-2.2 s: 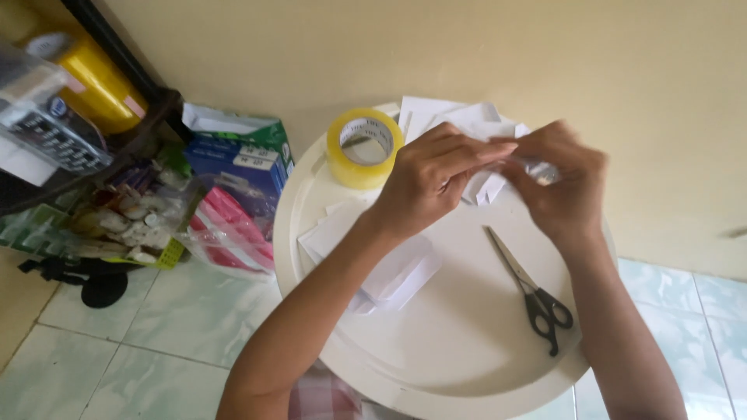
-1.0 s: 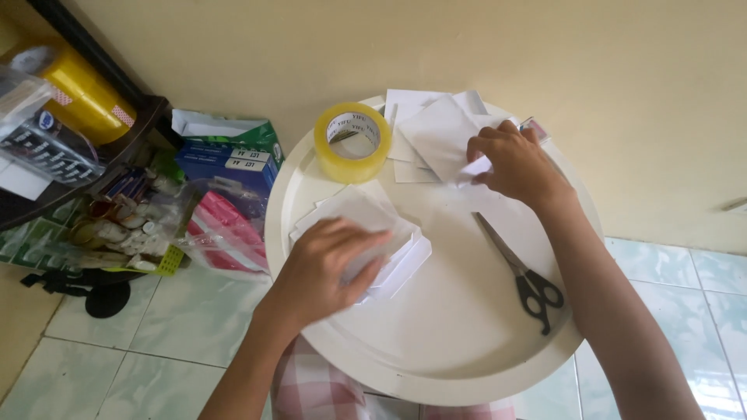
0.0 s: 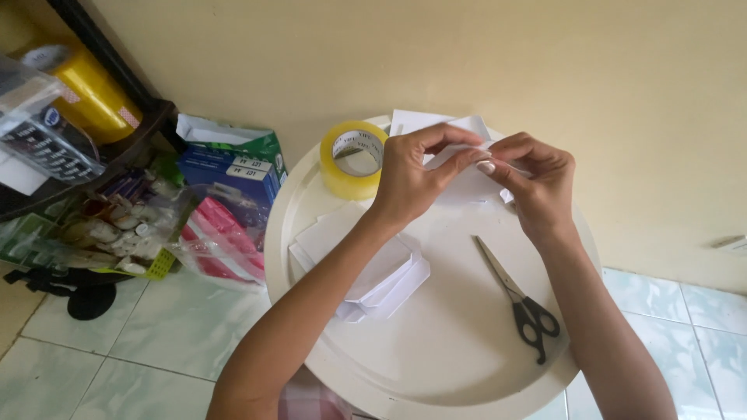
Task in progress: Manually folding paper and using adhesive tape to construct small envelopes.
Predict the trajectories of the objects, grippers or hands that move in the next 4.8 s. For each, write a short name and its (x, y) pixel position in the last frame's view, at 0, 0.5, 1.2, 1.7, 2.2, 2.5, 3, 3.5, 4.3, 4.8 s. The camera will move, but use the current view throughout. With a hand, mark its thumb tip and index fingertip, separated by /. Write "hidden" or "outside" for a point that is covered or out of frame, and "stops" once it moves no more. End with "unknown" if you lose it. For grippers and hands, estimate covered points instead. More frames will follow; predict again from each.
small white paper envelope: (467, 177) (469, 181) (437, 192) (367, 250) (371, 271) stops
small white paper envelope: hidden hidden hidden (469, 168) (504, 128) (479, 204) (472, 226) (466, 216) (477, 215) (457, 220)
left hand: (481, 157)/(481, 144) (469, 167)/(488, 164) (431, 147)/(445, 140) (373, 294)/(378, 288) (443, 187)/(459, 158) (472, 160)/(506, 115) (475, 154)/(479, 144) (468, 157)/(465, 146) (479, 160)/(474, 153) (480, 159)/(469, 162)
right hand: (479, 166)/(490, 162) (484, 177)/(494, 171) (482, 166)/(492, 175) (498, 181)/(533, 166) (540, 135)/(548, 110) (522, 160)/(533, 115) (496, 162)/(498, 154) (481, 166)/(485, 150) (493, 166)/(504, 166) (487, 168)/(494, 171)

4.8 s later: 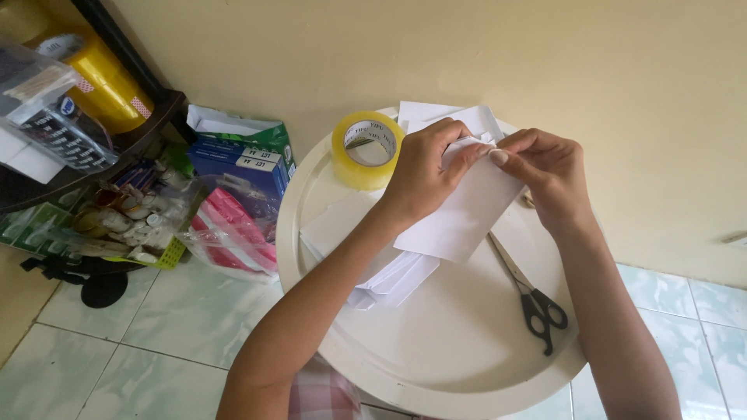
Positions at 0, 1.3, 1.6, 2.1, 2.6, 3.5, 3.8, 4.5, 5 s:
small white paper envelope: (462, 207) (380, 199) (379, 229) (382, 252) (382, 252) (382, 252) (382, 252) (382, 252) hidden
small white paper envelope: hidden (443, 149) (450, 155) (468, 159) (461, 190) (462, 215) (461, 225) (426, 160) (385, 233)
small white paper envelope: hidden hidden hidden hidden hidden (469, 125) (469, 125) (469, 125) (462, 148)
left hand: (485, 145)/(474, 148) (386, 240)/(397, 230) (372, 298)/(384, 268) (433, 157)/(436, 136) (470, 138)/(472, 129) (486, 148)/(474, 162) (479, 141)/(463, 173) (395, 90)/(394, 104) (389, 298)/(386, 276)
right hand: (492, 155)/(499, 159) (471, 169)/(491, 170) (490, 172)/(500, 170) (517, 128)/(513, 114) (494, 149)/(498, 137) (496, 141)/(485, 155) (501, 140)/(489, 182) (557, 125)/(561, 164) (500, 150)/(510, 137)

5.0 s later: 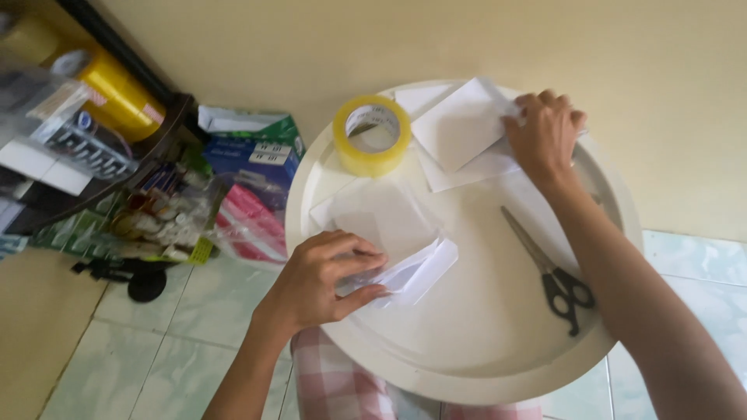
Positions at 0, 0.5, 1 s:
small white paper envelope: (381, 222) (390, 245) (390, 245)
small white paper envelope: (463, 124) (472, 100) (445, 184)
left hand: (387, 288)/(384, 265) (397, 201)/(400, 194) (406, 174)/(437, 162)
right hand: (508, 121)/(518, 106) (532, 97)/(542, 95) (466, 177)/(467, 167)

